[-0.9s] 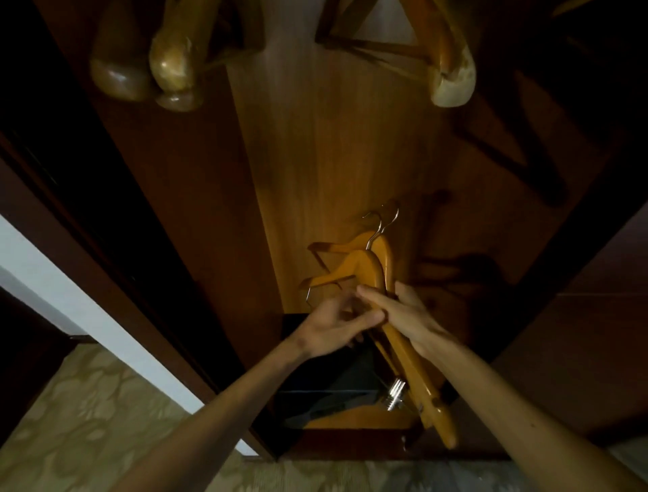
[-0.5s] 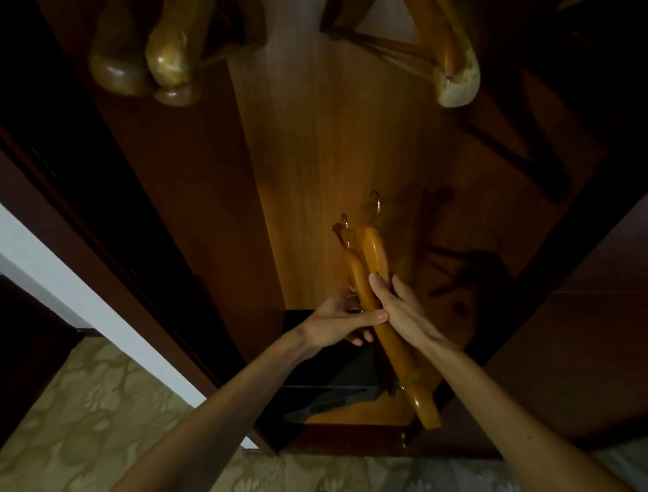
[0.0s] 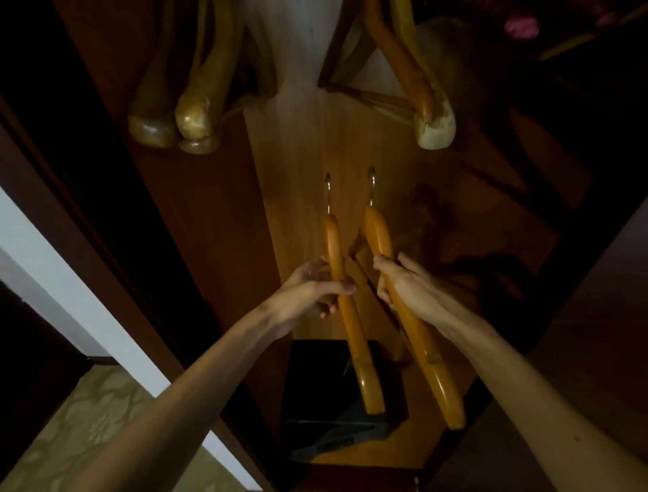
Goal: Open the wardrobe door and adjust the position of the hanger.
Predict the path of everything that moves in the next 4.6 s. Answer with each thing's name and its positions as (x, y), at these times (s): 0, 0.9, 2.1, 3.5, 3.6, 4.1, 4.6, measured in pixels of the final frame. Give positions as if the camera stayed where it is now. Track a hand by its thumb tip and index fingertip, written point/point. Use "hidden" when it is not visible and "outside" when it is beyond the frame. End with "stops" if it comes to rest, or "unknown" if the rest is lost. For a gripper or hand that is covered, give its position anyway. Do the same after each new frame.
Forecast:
wooden hanger with metal clips: (342, 284) (300, 44) (297, 69) (285, 89) stops
plain wooden hanger: (395, 289) (343, 49) (328, 52) (356, 88) stops
dark wooden sliding wardrobe door: (562, 264) (562, 264) (562, 264) (562, 264) (562, 264) (565, 277) (545, 280)
left hand: (355, 288)/(349, 271) (302, 9)/(301, 15) (297, 35)/(297, 47) (476, 305)/(471, 294) (507, 312)/(498, 297) (531, 325)/(519, 309) (513, 321)/(499, 300)
right hand: (376, 257)/(373, 272) outside/(316, 12) (307, 14)/(310, 37) (474, 329)/(466, 326) (493, 339)/(485, 339) (498, 352)/(496, 346) (502, 360)/(493, 348)

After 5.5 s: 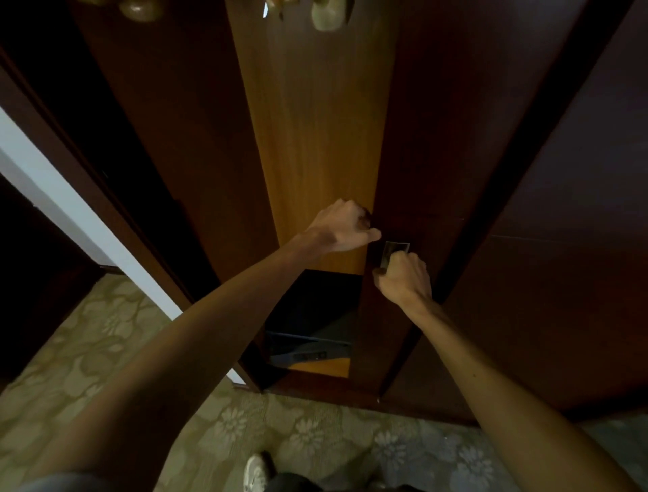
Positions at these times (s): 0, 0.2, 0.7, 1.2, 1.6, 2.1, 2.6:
dark wooden sliding wardrobe door: (435, 193) (413, 189) (356, 191) (299, 200) (270, 201) (261, 202) (272, 200)
left hand: (379, 230)/(363, 232) (353, 228)/(329, 234) (282, 223)/(258, 230) (226, 218)/(211, 232) (197, 231)/(194, 238) (191, 224)/(187, 228) (192, 227)/(184, 229)
right hand: (378, 269)/(389, 271) (354, 267)/(366, 268) (287, 259)/(302, 261) (231, 255)/(249, 254) (204, 254)/(214, 256) (191, 254)/(192, 259) (203, 262)/(207, 261)

